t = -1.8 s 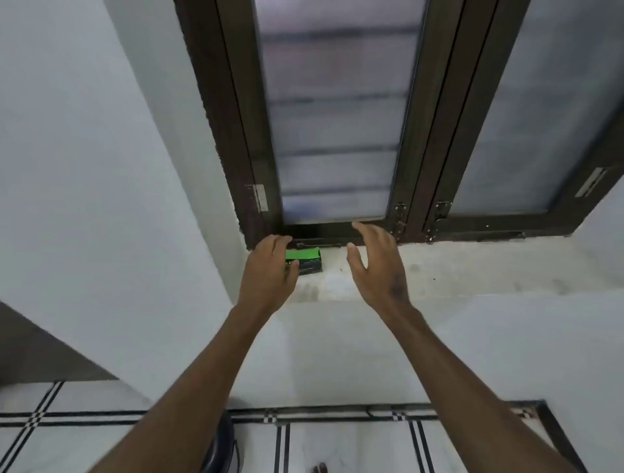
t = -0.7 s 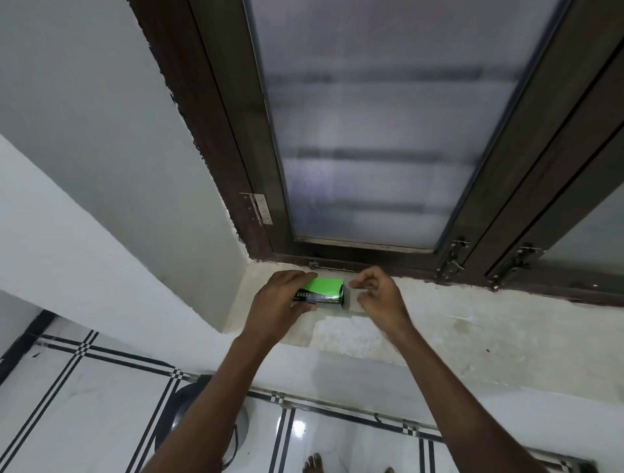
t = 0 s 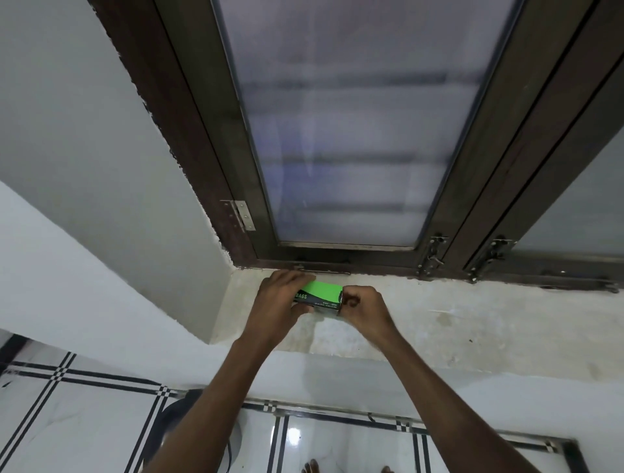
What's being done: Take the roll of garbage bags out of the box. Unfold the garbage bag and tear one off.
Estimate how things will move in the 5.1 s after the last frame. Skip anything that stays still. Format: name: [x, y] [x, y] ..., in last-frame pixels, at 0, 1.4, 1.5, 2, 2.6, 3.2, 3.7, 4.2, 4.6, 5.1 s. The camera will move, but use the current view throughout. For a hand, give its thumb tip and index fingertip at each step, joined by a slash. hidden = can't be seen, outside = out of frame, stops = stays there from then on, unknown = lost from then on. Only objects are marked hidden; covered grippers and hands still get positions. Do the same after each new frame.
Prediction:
green garbage bag box: [314, 295] [286, 295] stops
roll of black garbage bags: hidden [470, 312] [467, 317] [447, 320] [460, 332] [444, 324] [430, 326] [435, 325] [434, 327] [437, 318]
single black garbage bag: hidden [531, 310] [535, 313] [541, 319] [603, 321] [582, 322] [576, 323] [604, 333] [562, 330] [550, 331]
left hand: [310, 311]/[311, 277] [481, 286]/[490, 299] [490, 298]/[488, 306] [461, 300]/[456, 302] [455, 299]/[470, 313] [440, 305]/[455, 311] [435, 308]/[443, 311] [440, 308]/[446, 306] [438, 309]/[444, 308] [437, 302]/[452, 298]
right hand: [333, 310]/[329, 297] [528, 302]/[525, 308] [538, 305]/[538, 306] outside [501, 305]/[510, 317] [533, 306]/[547, 314] [555, 301]/[570, 304] [502, 304]/[496, 278] [463, 321]/[470, 315] [469, 308]/[462, 310]

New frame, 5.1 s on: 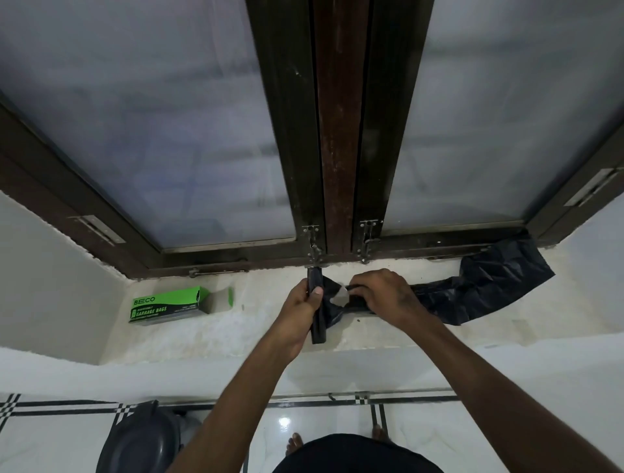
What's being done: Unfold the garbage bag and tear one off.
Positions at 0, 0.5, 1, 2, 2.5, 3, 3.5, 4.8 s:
green garbage bag box: [168, 304] [168, 304] [168, 304] [187, 303] [176, 303] [173, 304] [170, 304] [167, 311]
roll of black garbage bags: [317, 305] [293, 293] [254, 295] [219, 299] hidden hidden hidden hidden
left hand: [317, 289]/[330, 284] [292, 279]/[297, 272] [256, 286]/[249, 268] [186, 322]/[184, 289] [177, 320]/[173, 288] [177, 320]/[171, 289] [177, 321]/[172, 290] [379, 323]/[375, 290]
right hand: [355, 290]/[351, 292] [366, 277]/[366, 259] [295, 296]/[290, 283] [227, 300]/[224, 295] [226, 290]/[224, 279] [194, 296]/[205, 286] [193, 299]/[190, 293] [495, 276]/[491, 268]

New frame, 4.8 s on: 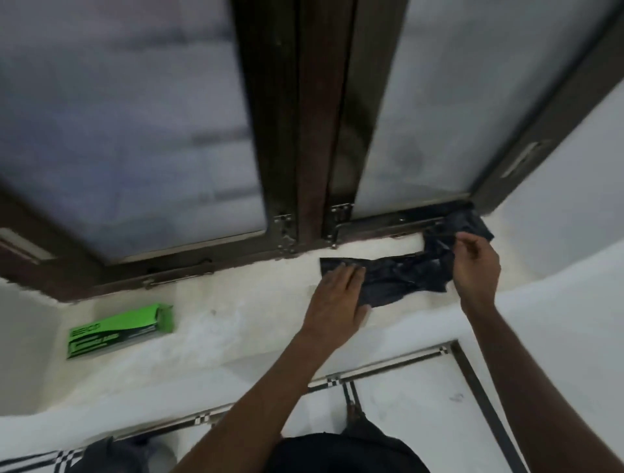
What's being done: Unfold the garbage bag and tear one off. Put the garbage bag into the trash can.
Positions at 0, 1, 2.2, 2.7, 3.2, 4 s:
single black garbage bag: [414, 271] [340, 292] [268, 445] outside outside outside
left hand: [367, 303]/[357, 272] [426, 444]/[416, 438] outside unknown
right hand: [462, 245]/[456, 238] [417, 421]/[439, 418] outside unknown

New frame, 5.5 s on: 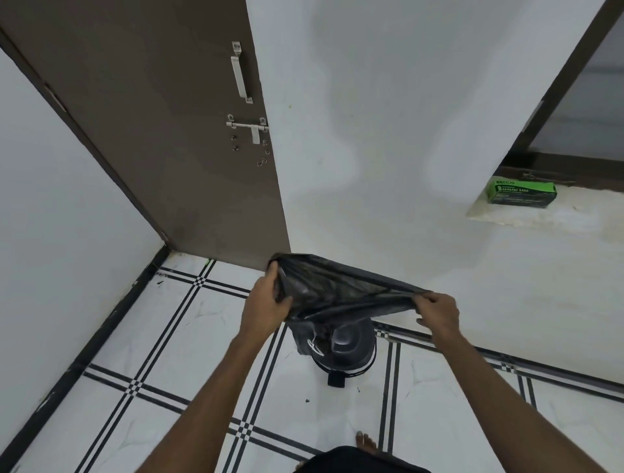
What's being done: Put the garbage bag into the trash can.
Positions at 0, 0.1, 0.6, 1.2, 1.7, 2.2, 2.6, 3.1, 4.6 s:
single black garbage bag: [336, 295] [339, 302] [349, 249] [339, 288] [324, 385] [312, 370] [311, 364] [308, 343] [345, 321]
left hand: [290, 297]/[277, 262] [288, 312]/[278, 277] [268, 279]/[273, 244] [256, 295]/[262, 275] [233, 373]/[242, 373] [218, 369]/[236, 352] [219, 351]/[232, 337] [223, 347]/[233, 338] [302, 327]/[304, 307]
right hand: [418, 300]/[413, 300] [425, 306]/[420, 295] [419, 273]/[418, 252] [418, 292]/[413, 273] [393, 385]/[394, 388] [399, 382]/[387, 362] [392, 358]/[384, 343] [376, 342]/[368, 334] [374, 339]/[381, 312]

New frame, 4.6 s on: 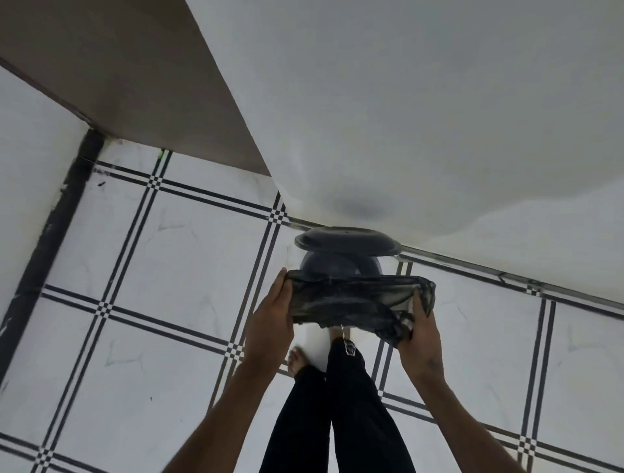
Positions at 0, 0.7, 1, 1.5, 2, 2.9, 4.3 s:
single black garbage bag: [356, 302] [342, 276] [343, 275] [345, 261] [341, 271] [341, 282] [345, 282]
left hand: [286, 313]/[289, 280] [301, 275]/[311, 267] [300, 277]/[312, 277] [301, 259]/[314, 239] [302, 282]/[303, 272] [304, 301]/[303, 294] [307, 307]/[307, 308]
right hand: [400, 328]/[416, 287] [362, 287]/[373, 264] [382, 273]/[372, 273] [385, 256]/[383, 248] [388, 292]/[389, 284] [378, 319]/[373, 313] [341, 277]/[342, 271]

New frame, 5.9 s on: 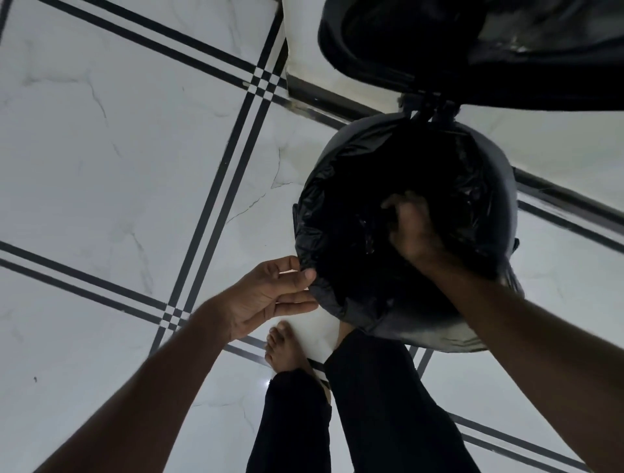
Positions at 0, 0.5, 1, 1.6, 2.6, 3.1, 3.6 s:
single black garbage bag: [400, 229] [396, 228] [406, 229] [406, 223] [413, 223] [419, 222] [407, 221]
left hand: [317, 275]/[321, 269] [299, 236]/[312, 259] [345, 153]/[325, 144] [320, 133]/[338, 134] [324, 231]/[305, 219] [332, 301]/[330, 295] [357, 323]/[358, 327]

